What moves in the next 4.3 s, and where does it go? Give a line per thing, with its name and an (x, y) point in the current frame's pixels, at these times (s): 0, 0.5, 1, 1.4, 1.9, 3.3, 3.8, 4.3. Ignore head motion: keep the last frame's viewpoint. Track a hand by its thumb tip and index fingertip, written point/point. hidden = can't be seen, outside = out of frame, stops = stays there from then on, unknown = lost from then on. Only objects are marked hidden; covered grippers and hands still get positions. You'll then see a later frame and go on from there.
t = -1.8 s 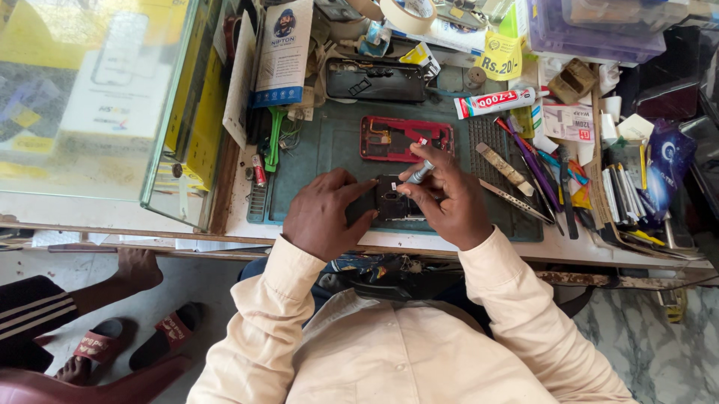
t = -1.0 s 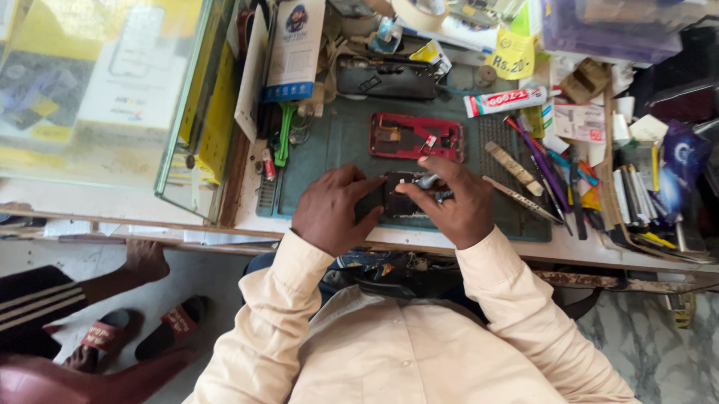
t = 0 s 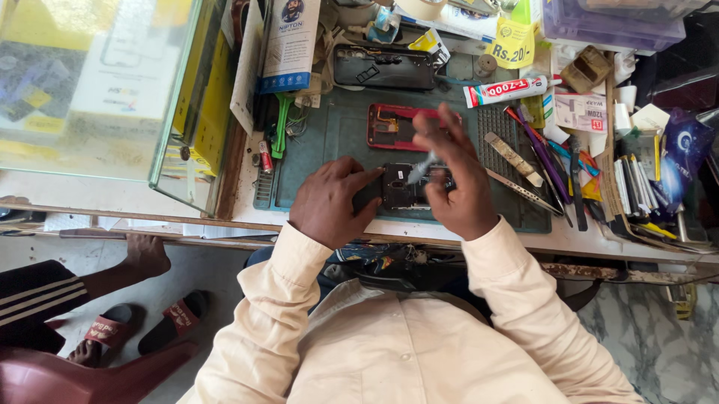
small grey-blue precision screwdriver: (420, 169) (422, 168) (422, 169) (421, 172) (422, 171) (485, 101) (426, 145) (420, 155)
right hand: (441, 173)/(418, 135) (443, 179)/(419, 137) (442, 173)/(419, 137) (407, 189)/(420, 142) (419, 178)/(422, 144) (474, 102)/(489, 94) (409, 159)/(427, 115) (402, 167)/(419, 131)

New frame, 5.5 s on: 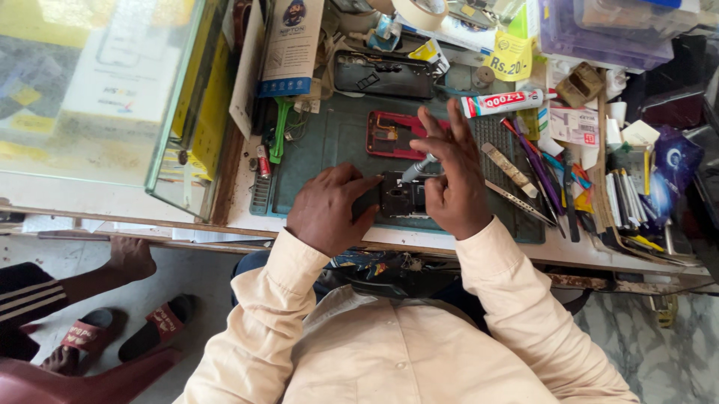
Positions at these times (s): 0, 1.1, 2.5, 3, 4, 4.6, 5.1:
small grey-blue precision screwdriver: (416, 169) (414, 163) (454, 140) (483, 110) (523, 157) stops
tape-wrapped flat pry tool: (511, 170) (511, 170) (511, 170) (511, 170) (511, 170) (512, 171) (522, 160)
right hand: (440, 172)/(414, 141) (424, 166)/(414, 128) (442, 152)/(478, 100) (472, 111)/(481, 105) (526, 163)/(533, 157) (517, 188)/(524, 178) (524, 175)/(526, 158)

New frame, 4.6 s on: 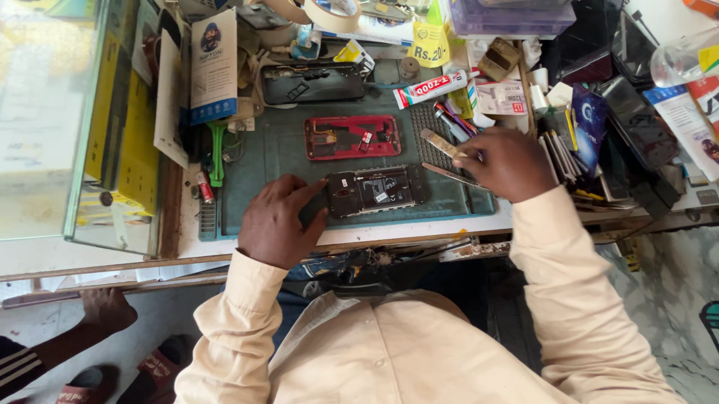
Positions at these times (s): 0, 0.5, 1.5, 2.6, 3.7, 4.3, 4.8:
tape-wrapped flat pry tool: (446, 147) (453, 134) (389, 205) (380, 203) (385, 207) stops
left hand: (322, 212)/(322, 183) (323, 212)/(319, 182) (332, 223)/(316, 174) (339, 222)/(322, 172) (348, 215)/(325, 179) (340, 213)/(324, 173) (342, 215)/(332, 171)
right hand: (459, 162)/(464, 151) (463, 148)/(461, 132) (371, 218)/(375, 200) (368, 214)/(367, 202) (371, 216)/(369, 198) (373, 218)/(370, 197) (377, 215)/(374, 192)

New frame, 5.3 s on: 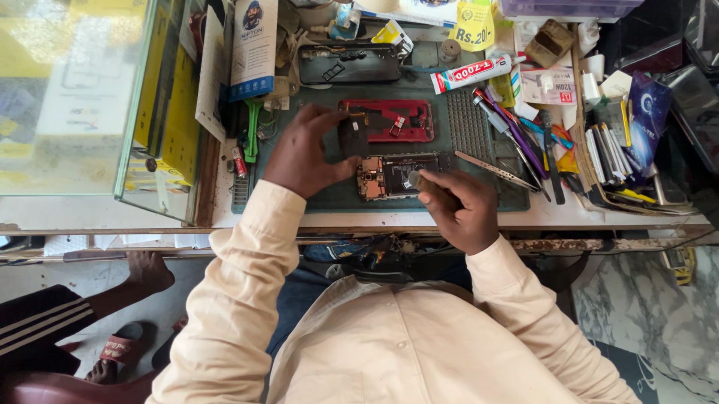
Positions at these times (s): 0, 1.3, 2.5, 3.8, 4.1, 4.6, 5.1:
tape-wrapped flat pry tool: (430, 187) (484, 136) hidden (457, 131) stops
opened smartphone with exposed battery: (402, 176) (404, 178) (404, 182) (404, 179) (404, 178) (392, 184) (384, 184)
left hand: (355, 163)/(347, 114) (374, 211)/(354, 155) (365, 210)/(351, 158) stops
right hand: (419, 194)/(424, 171) (476, 143)/(479, 123) (442, 151)/(394, 117) (449, 162)/(448, 155) (451, 148)/(448, 145) (391, 171)/(395, 166) (379, 168)/(382, 167)

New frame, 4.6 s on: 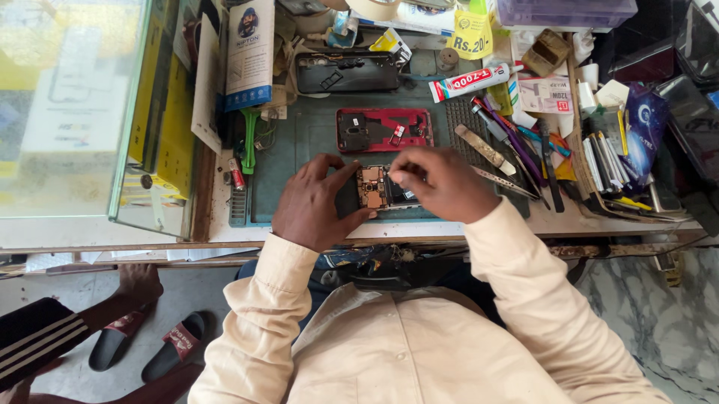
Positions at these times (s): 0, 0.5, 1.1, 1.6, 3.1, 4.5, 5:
right hand: (394, 177)/(398, 171) (381, 174)/(384, 172) (380, 168)/(385, 167) (380, 173)/(382, 172) (400, 180)/(386, 172) (464, 186)/(464, 157) (521, 159)/(523, 140)

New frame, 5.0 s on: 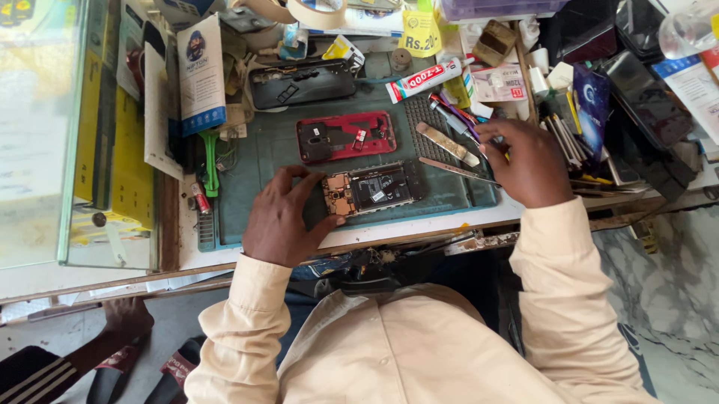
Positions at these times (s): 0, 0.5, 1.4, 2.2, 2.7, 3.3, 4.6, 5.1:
small grey-blue precision screwdriver: (455, 121) (457, 117) (433, 152) (426, 157) (425, 161) (420, 154) stops
right hand: (484, 147)/(483, 128) (460, 130)/(466, 121) (423, 170)/(442, 117) (414, 172)/(426, 127) (407, 171)/(421, 139) (414, 166)/(413, 127) (429, 165)/(416, 126) (429, 165)/(413, 130)

